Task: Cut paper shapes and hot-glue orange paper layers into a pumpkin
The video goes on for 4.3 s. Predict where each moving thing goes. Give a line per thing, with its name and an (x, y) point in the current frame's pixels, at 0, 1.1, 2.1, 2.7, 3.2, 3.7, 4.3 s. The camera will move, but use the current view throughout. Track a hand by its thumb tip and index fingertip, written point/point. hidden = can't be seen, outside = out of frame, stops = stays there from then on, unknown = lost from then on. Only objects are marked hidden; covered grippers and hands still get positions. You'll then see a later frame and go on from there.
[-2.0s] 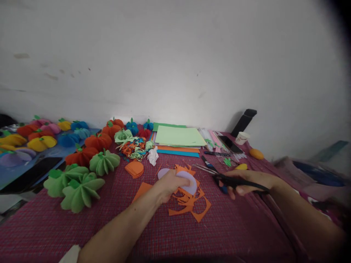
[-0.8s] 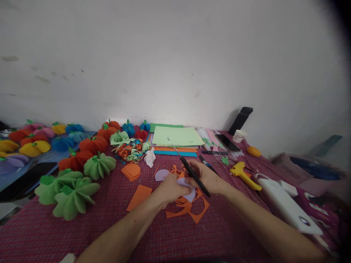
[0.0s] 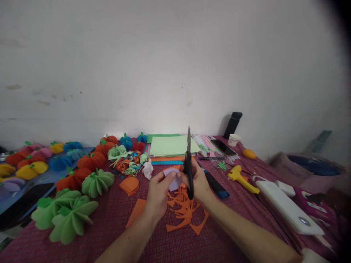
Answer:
black-handled scissors: (189, 164) (210, 207) (194, 195) stops
rounded orange paper cutout: hidden (175, 171) (180, 176) (180, 176) (179, 174) (170, 172) (171, 173)
left hand: (176, 173)/(176, 169) (172, 171)/(170, 170) (176, 176)/(176, 175) (177, 176)/(177, 176) stops
right hand: (175, 174)/(182, 164) (213, 227)/(202, 217) (191, 208)/(187, 205) (193, 208)/(195, 207) (195, 208)/(200, 210) (195, 209)/(196, 209) (195, 207)/(201, 210)

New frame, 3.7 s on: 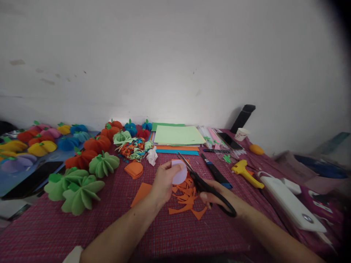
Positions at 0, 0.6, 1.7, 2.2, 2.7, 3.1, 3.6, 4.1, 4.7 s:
black-handled scissors: (200, 183) (200, 183) (214, 185) (213, 183) (215, 183) (215, 182) (215, 182) (205, 169) (193, 163)
lavender paper template: (180, 172) (180, 172) (184, 177) (186, 180) (186, 181) (187, 182) (187, 182) (180, 172) (173, 163)
rounded orange paper cutout: (177, 160) (177, 160) (183, 165) (182, 166) hidden hidden hidden hidden hidden
left hand: (185, 165)/(184, 165) (185, 166)/(184, 166) (191, 172)/(189, 173) (193, 177)/(191, 177) (193, 178)/(192, 179) (194, 178)/(193, 179) (193, 179)/(192, 180) (185, 166)/(184, 166) (177, 157)/(174, 156)
right hand: (200, 196)/(200, 197) (200, 195)/(205, 198) (216, 197)/(218, 198) (220, 198)/(219, 198) (221, 196)/(222, 196) (221, 195)/(225, 197) (221, 194)/(227, 195) (199, 176)/(197, 170) (187, 174)/(186, 162)

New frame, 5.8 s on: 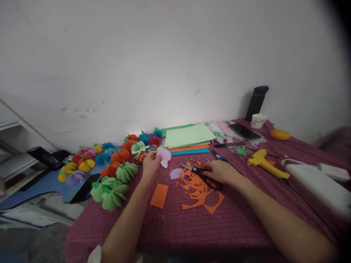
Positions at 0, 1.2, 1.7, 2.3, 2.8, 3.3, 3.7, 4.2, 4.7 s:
black-handled scissors: (201, 174) (212, 175) (230, 169) stops
lavender paper template: (163, 154) (156, 171) (156, 171) (155, 172) (155, 171) (148, 167) (192, 178) (199, 171) (200, 169)
folded orange paper rectangle: (160, 196) (165, 195) (192, 183) (196, 203) (196, 203) (195, 201) (195, 187) (194, 174) (196, 164)
left hand: (162, 155)/(161, 152) (162, 196)/(159, 197) (179, 181)/(182, 187) (156, 177)/(154, 170) (154, 173)/(154, 171) (149, 169)/(151, 166) (182, 184)/(189, 182) (187, 172)/(184, 177) (194, 169)/(195, 174)
right hand: (204, 172)/(205, 170) (202, 165)/(204, 166) (188, 181)/(189, 184) (190, 200)/(185, 195) (190, 200)/(185, 195) (191, 195)/(187, 195) (192, 172)/(188, 179) (196, 168)/(200, 174) (197, 165)/(200, 170)

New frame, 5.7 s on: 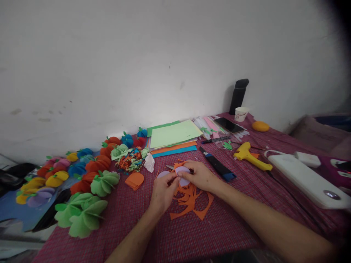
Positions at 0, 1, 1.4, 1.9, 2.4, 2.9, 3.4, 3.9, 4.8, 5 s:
lavender paper template: (183, 176) (183, 177) (185, 179) (187, 187) (186, 186) (175, 171) stops
folded orange paper rectangle: (177, 174) (182, 167) (188, 173) (190, 185) (182, 178) (175, 167) stops
left hand: (179, 178)/(183, 179) (181, 177)/(183, 184) (183, 177)/(184, 187) (188, 191)/(190, 200) (185, 184)/(187, 197) (176, 172)/(181, 180) (173, 170)/(180, 177) (174, 171)/(180, 177) (171, 167)/(178, 170) (171, 169)/(177, 170)
right hand: (179, 173)/(184, 177) (181, 168)/(183, 160) (180, 174)/(181, 175) (181, 184)/(179, 184) (180, 179)/(179, 176) (182, 165)/(183, 162) (183, 166)/(179, 165) (183, 166)/(179, 166) (180, 173)/(183, 162) (179, 174)/(182, 163)

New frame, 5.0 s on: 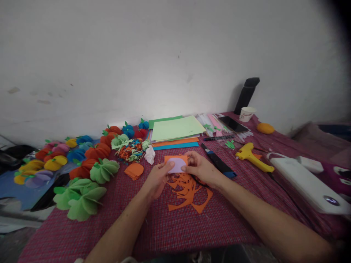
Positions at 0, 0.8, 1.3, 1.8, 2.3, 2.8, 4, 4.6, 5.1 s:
black-handled scissors: (196, 179) (190, 172) (187, 169) (189, 169) (174, 167) (168, 174) (168, 172) (167, 171) (171, 172)
lavender paper template: (176, 165) (174, 170) (159, 159) (154, 157) (143, 156) (142, 157) (145, 159) stops
folded orange paper rectangle: (176, 160) (174, 166) (158, 156) (153, 154) (141, 152) (138, 154) (141, 156) (139, 156) (143, 155)
left hand: (174, 162)/(180, 164) (181, 170)/(182, 167) (164, 158)/(163, 157) (158, 156)/(158, 157) (147, 153)/(146, 154) (144, 154)/(145, 153) (147, 156)/(148, 156) (146, 156)/(146, 155) (149, 156)/(149, 155)
right hand: (182, 168)/(185, 157) (179, 172)/(182, 163) (193, 170)/(190, 166) (198, 173)/(191, 163) (178, 173)/(178, 174) (170, 187)/(168, 170) (168, 186)/(167, 172) (168, 186)/(166, 175) (172, 182)/(169, 172)

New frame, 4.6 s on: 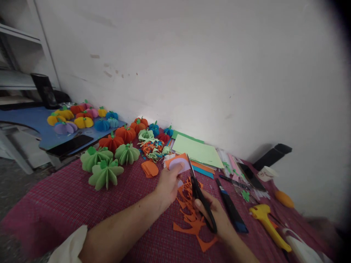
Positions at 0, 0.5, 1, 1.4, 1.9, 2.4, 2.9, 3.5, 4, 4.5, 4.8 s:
black-handled scissors: (196, 188) (201, 191) (201, 190) (200, 189) (202, 189) (209, 193) (211, 193) (214, 196) (214, 196) (217, 198) (220, 200)
lavender paper template: (179, 164) (181, 165) (184, 168) (183, 168) (184, 168) (186, 170) (187, 171) (191, 176) (192, 178) (193, 179) (194, 182)
folded orange paper rectangle: (177, 160) (179, 161) (181, 164) (181, 164) (181, 163) (180, 163) (180, 164) (184, 168) (185, 169) (186, 169) (188, 171)
left hand: (185, 164)/(182, 163) (187, 165)/(184, 164) (189, 167)/(186, 167) (189, 169)/(187, 169) (190, 169)/(188, 168) (192, 170)/(189, 168) (194, 172)/(191, 171) (196, 178)/(195, 178) (197, 180)/(198, 180) (198, 182)/(197, 182) (197, 185)/(199, 183)
right hand: (193, 203)/(188, 190) (200, 201)/(194, 189) (202, 199)/(193, 189) (200, 200)/(196, 200) (202, 201)/(202, 206) (211, 205)/(211, 210) (215, 206)/(214, 211) (221, 209)/(218, 214) (222, 208)/(218, 214) (224, 210)/(219, 213) (228, 213)/(216, 211)

